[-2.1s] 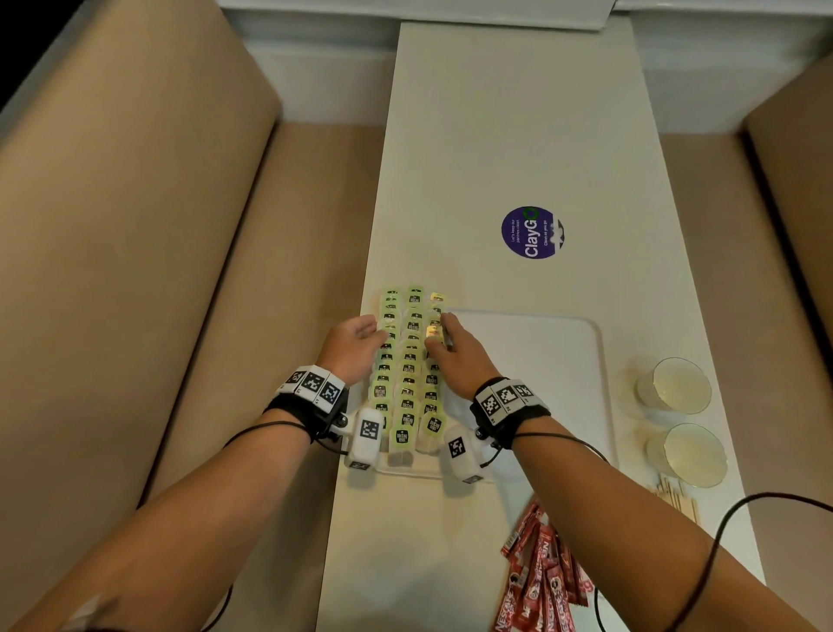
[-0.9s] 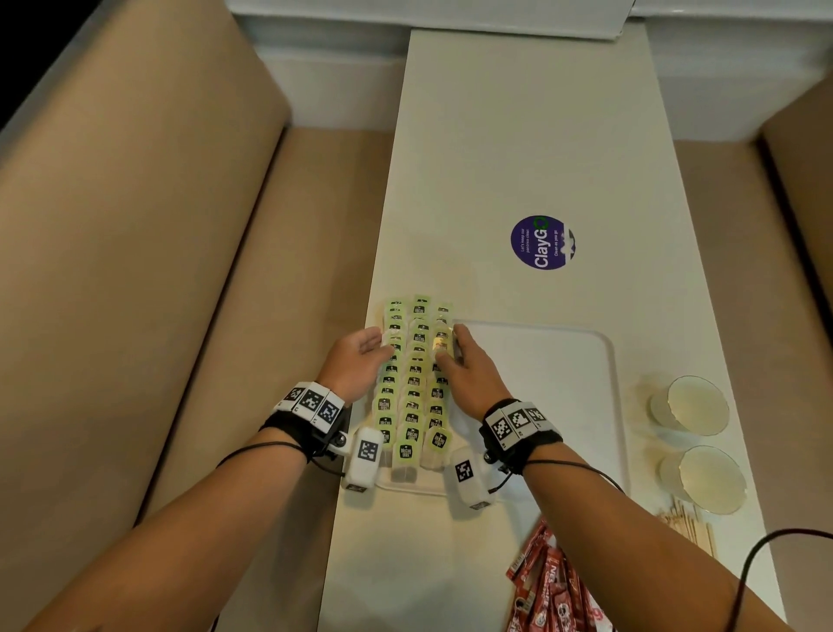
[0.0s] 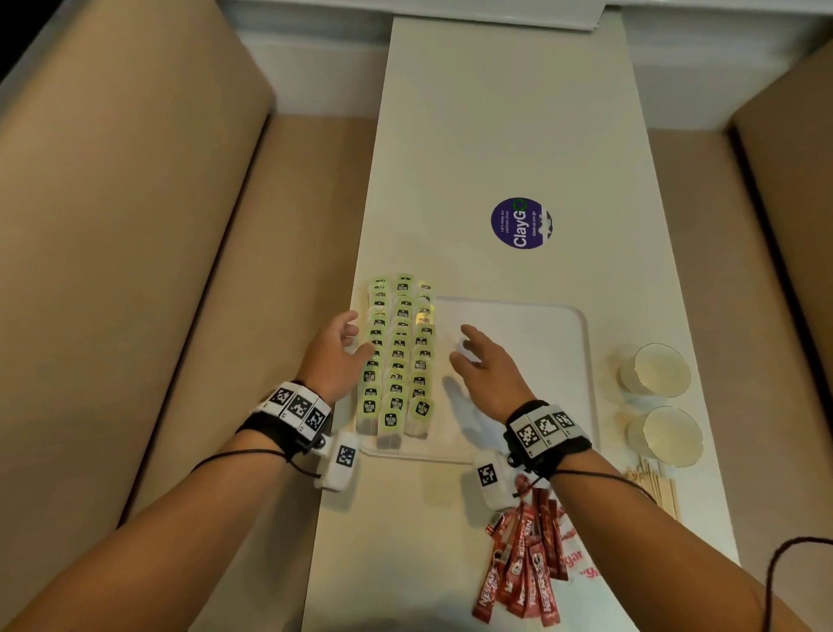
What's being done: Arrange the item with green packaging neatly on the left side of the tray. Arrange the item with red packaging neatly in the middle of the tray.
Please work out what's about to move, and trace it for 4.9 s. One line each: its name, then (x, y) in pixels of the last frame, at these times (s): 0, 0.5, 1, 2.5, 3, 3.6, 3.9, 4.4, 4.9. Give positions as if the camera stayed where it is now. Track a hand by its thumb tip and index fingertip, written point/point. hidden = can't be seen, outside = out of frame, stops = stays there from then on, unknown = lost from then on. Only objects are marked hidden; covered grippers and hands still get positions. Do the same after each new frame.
red Nescafe sachet: hidden hidden hidden (494, 471) (498, 439) (509, 402) (495, 387) (475, 334) (461, 307)
red Nescafe sachet: hidden hidden hidden (514, 473) (529, 442) (535, 381) (527, 371) (519, 327) (522, 308)
red Nescafe sachet: hidden hidden hidden (530, 467) (541, 440) (548, 382) (539, 372) (531, 328) (530, 311)
left hand: (371, 343)/(354, 314) (466, 450)/(461, 441) (518, 514)/(508, 489) (515, 458)/(526, 478) (512, 433)/(511, 461) (492, 401)/(509, 403) (489, 385)/(495, 381) (451, 332)/(448, 331) (441, 297)/(447, 299)
right hand: (455, 354)/(462, 325) (533, 456)/(531, 447) (537, 520)/(570, 525) (525, 451)/(526, 464) (533, 426)/(527, 436) (528, 389)/(531, 401) (513, 376)/(518, 398) (507, 328)/(503, 342) (514, 314)/(515, 330)

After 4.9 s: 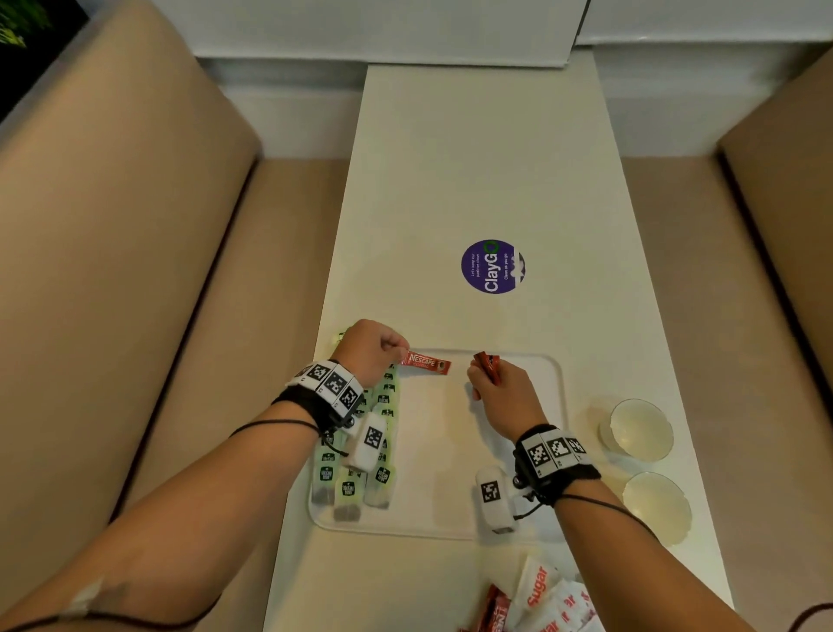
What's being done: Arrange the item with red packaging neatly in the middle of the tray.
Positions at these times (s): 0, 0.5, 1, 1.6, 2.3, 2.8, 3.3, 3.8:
red Nescafe sachet: (484, 364) (492, 379) (486, 384) (482, 393) (490, 415) (465, 444) (438, 437) (427, 435)
red Nescafe sachet: (493, 366) (501, 381) (496, 385) (490, 393) (497, 427) (472, 454) (473, 424) (458, 440)
left hand: (402, 351)/(409, 353) (411, 349)/(411, 347) (427, 361)/(430, 356) (423, 358)/(425, 354) (458, 353)/(440, 381) (446, 430)/(443, 447) (403, 423)/(402, 446) (423, 421)/(421, 423)
right hand: (477, 369)/(478, 388) (484, 382)/(486, 405) (478, 385)/(473, 396) (468, 394)/(468, 408) (485, 408)/(463, 406) (458, 431)/(455, 451) (467, 428)/(454, 436) (426, 441)/(431, 465)

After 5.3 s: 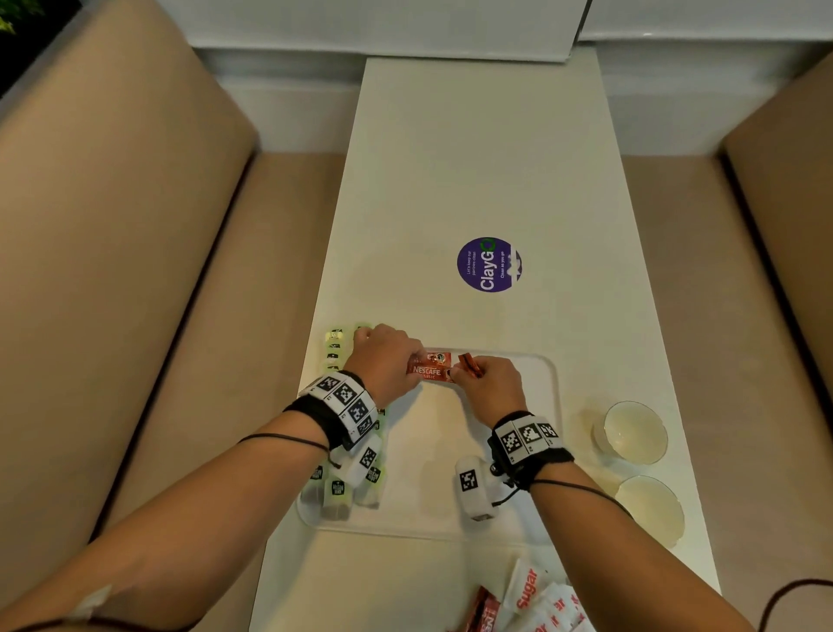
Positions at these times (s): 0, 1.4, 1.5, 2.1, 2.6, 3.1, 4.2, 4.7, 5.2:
red Nescafe sachet: (471, 365) (464, 367) (458, 373) (443, 410) (439, 434) (438, 455) (427, 398) (427, 392) (425, 387)
left hand: (425, 371)/(426, 355) (432, 365)/(434, 355) (440, 362)/(436, 370) (409, 405)/(410, 429) (406, 433)/(407, 442) (426, 453)/(423, 458) (400, 404)/(397, 382) (422, 438)/(411, 400) (423, 436)/(408, 393)
right hand: (458, 369)/(457, 380) (452, 365)/(458, 374) (449, 372)/(454, 386) (437, 416)/(436, 402) (424, 444)/(427, 418) (438, 442)/(423, 439) (463, 399)/(455, 403) (449, 387)/(466, 370) (444, 382)/(467, 362)

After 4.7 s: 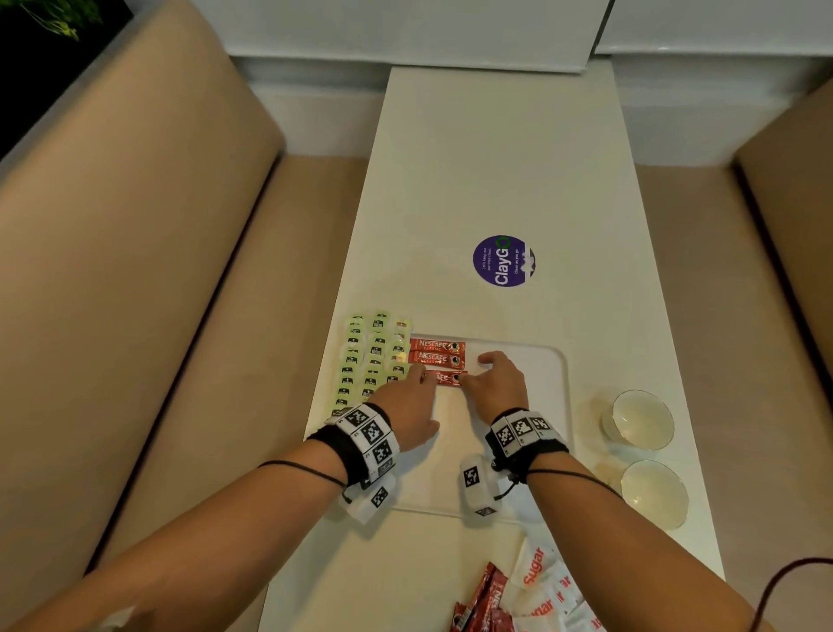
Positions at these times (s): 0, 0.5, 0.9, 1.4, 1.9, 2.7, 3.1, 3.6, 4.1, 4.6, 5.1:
red Nescafe sachet: hidden hidden hidden hidden hidden hidden hidden (472, 584) (468, 549) (459, 530) (447, 493)
red Nescafe sachet: hidden hidden hidden hidden hidden hidden hidden (461, 575) (466, 533) (458, 513) (424, 467)
red Nescafe sachet: hidden hidden hidden hidden hidden outside outside (433, 621) (430, 555) (409, 522) (399, 476)
left hand: (436, 419)/(427, 384) (437, 418)/(424, 377) (438, 407)/(422, 357) (438, 415)/(424, 368) (436, 418)/(420, 388) (456, 563)/(448, 534) outside/(445, 592) (449, 584)/(435, 586) (413, 556)/(417, 548) (410, 538)/(401, 540) (432, 478)/(428, 483)
right hand: (463, 373)/(479, 359) (458, 369)/(481, 351) (453, 374)/(448, 356) (457, 381)/(449, 369) (457, 386)/(448, 375) (492, 573)/(481, 544) (496, 600)/(475, 572) (489, 572)/(492, 564) (491, 543)/(491, 541) (481, 533)/(485, 537) (442, 499)/(448, 503)

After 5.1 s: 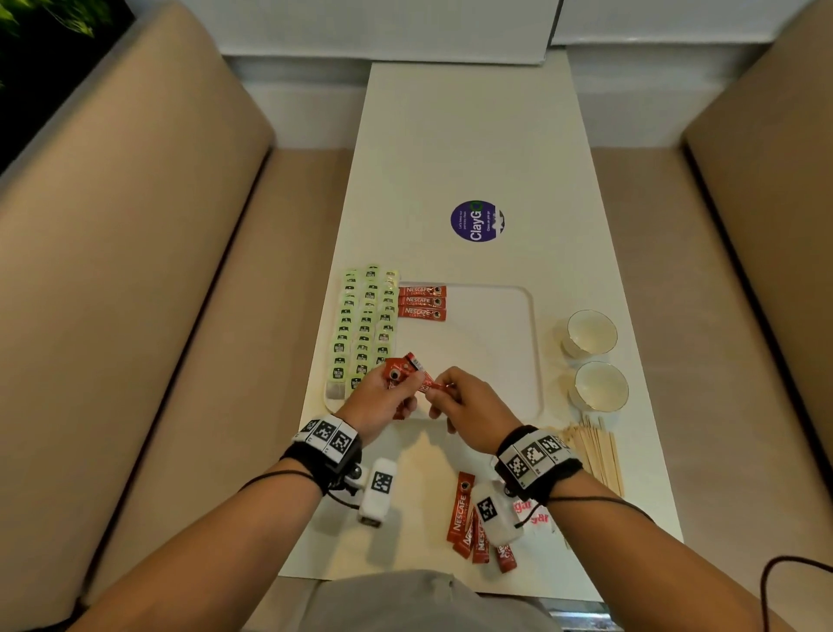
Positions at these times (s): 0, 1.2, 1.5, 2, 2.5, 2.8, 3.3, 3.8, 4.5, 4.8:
red Nescafe sachet: (433, 386) (416, 373) (421, 360) (444, 335) (424, 325) stops
red Nescafe sachet: (414, 366) (377, 356) (394, 350) (386, 335) (375, 333) (375, 326) (376, 326) (393, 328) (409, 348) (420, 339)
red Nescafe sachet: (394, 373) (368, 360) (381, 351) (372, 335) (361, 331) (361, 324) (361, 325) (375, 328) (377, 333) (367, 333)
left hand: (421, 375)/(418, 380) (392, 367)/(396, 361) (401, 355)/(403, 363) (392, 336)/(389, 351) (382, 332)/(380, 347) (382, 326)/(380, 339) (381, 328)/(382, 336) (390, 336)/(392, 339) (396, 344)/(399, 346) (389, 337)/(389, 342)
right hand: (430, 389)/(435, 394) (437, 372)/(432, 373) (444, 360)/(442, 365) (470, 339)/(464, 348) (448, 325)/(445, 329) (445, 320)/(443, 326) (442, 320)/(441, 326) (434, 317)/(432, 322) (428, 341)/(427, 346) (449, 339)/(444, 344)

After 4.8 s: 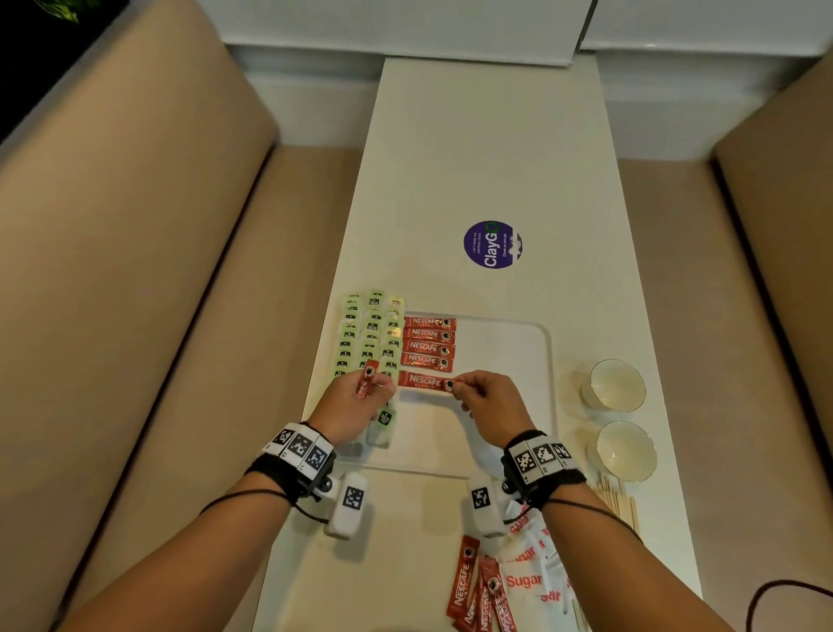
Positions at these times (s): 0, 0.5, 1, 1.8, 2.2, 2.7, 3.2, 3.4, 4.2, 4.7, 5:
red Nescafe sachet: (367, 379) (371, 383) (367, 386) (385, 394) (405, 407) (424, 388) stops
left hand: (391, 383)/(390, 388) (374, 401)/(390, 391) (373, 402)/(385, 386) (390, 409)/(384, 407) (406, 414)/(402, 420) (395, 407)/(397, 407) (432, 443)/(409, 383) (436, 444)/(407, 382) (433, 445)/(416, 414) (456, 529)/(448, 504) (467, 572)/(473, 521)
right hand: (458, 385)/(452, 390) (452, 379)/(451, 385) (451, 376)/(448, 382) (446, 382)/(445, 393) (433, 395)/(428, 409) (455, 388)/(450, 396) (448, 390)/(446, 399) (445, 387)/(447, 394) (447, 383)/(464, 398) (471, 502)/(484, 503) (486, 586)/(495, 554)

